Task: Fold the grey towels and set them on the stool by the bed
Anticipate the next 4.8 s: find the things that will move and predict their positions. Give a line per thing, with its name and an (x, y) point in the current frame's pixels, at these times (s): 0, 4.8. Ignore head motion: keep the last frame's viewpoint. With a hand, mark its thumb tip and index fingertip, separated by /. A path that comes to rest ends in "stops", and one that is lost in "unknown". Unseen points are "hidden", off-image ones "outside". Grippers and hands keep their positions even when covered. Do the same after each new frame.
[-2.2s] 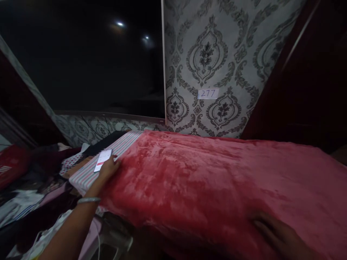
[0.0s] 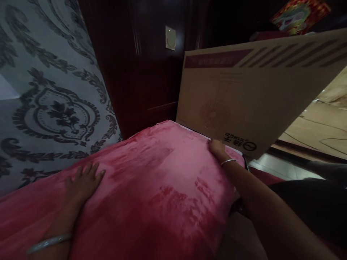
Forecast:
pinkish-red fleece blanket: (125, 191) (120, 257)

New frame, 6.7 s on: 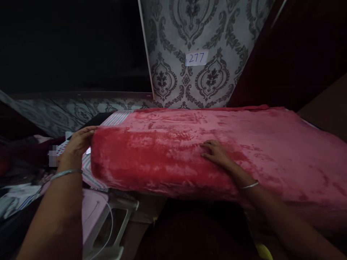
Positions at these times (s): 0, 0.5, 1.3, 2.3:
pinkish-red fleece blanket: (211, 152) (208, 152) (213, 153) (200, 154)
left hand: (96, 134)/(97, 129) (90, 128)/(89, 123) (94, 129)/(95, 126) (101, 148)/(105, 144)
right hand: (201, 154)/(199, 146) (196, 153)/(194, 150) (201, 146)/(200, 149) (201, 151)/(203, 150)

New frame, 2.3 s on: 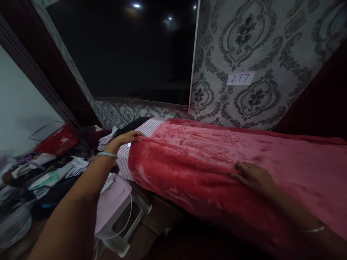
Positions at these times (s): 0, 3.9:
pinkish-red fleece blanket: (233, 173) (249, 165)
left hand: (142, 142)/(145, 140) (162, 156)/(160, 151)
right hand: (234, 170)/(236, 170) (247, 200)/(241, 176)

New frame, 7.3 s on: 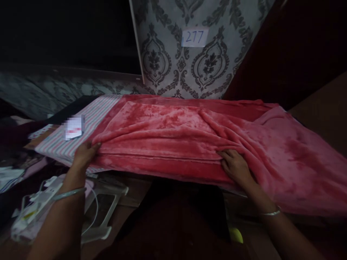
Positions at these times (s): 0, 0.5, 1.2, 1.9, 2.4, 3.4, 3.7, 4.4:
pinkish-red fleece blanket: (211, 141) (205, 140) (201, 139) (188, 135) (179, 133) (184, 135) (194, 136) (202, 143)
left hand: (103, 143)/(101, 145) (102, 145)/(100, 147) (103, 145)/(100, 140) (135, 155)/(138, 149) (136, 155)/(139, 149) (134, 154)/(138, 147) (138, 150)/(143, 144) (168, 163)/(176, 154)
right hand: (223, 159)/(216, 153) (224, 163)/(215, 156) (168, 160)/(160, 152) (152, 112)/(151, 115) (147, 106)/(148, 108) (152, 106)/(154, 109) (180, 110)/(182, 112) (192, 107)/(192, 108)

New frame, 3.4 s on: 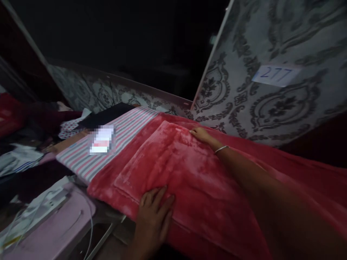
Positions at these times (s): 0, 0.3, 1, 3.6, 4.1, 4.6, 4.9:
pinkish-red fleece blanket: (244, 199) (263, 209) (267, 218) (266, 199) (231, 171) (232, 171) (264, 196)
left hand: (167, 207)/(174, 197) (177, 207)/(186, 198) (213, 240)/(230, 231) unknown
right hand: (191, 131)/(191, 134) (226, 146)/(226, 148) (242, 147)/(239, 146) outside unknown

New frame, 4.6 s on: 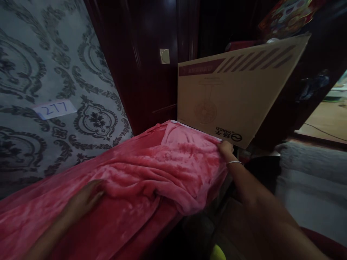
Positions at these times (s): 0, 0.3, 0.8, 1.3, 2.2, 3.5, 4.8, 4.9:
pinkish-red fleece blanket: (117, 191) (127, 192) (137, 187) (73, 237) outside (86, 236) (79, 259) outside
right hand: (217, 144)/(218, 143) (218, 139)/(219, 138) (215, 119)/(214, 120) (127, 112)/(130, 113) (148, 196)/(145, 199) (172, 197)/(165, 195) (169, 168)/(168, 162) (169, 166)/(168, 161)

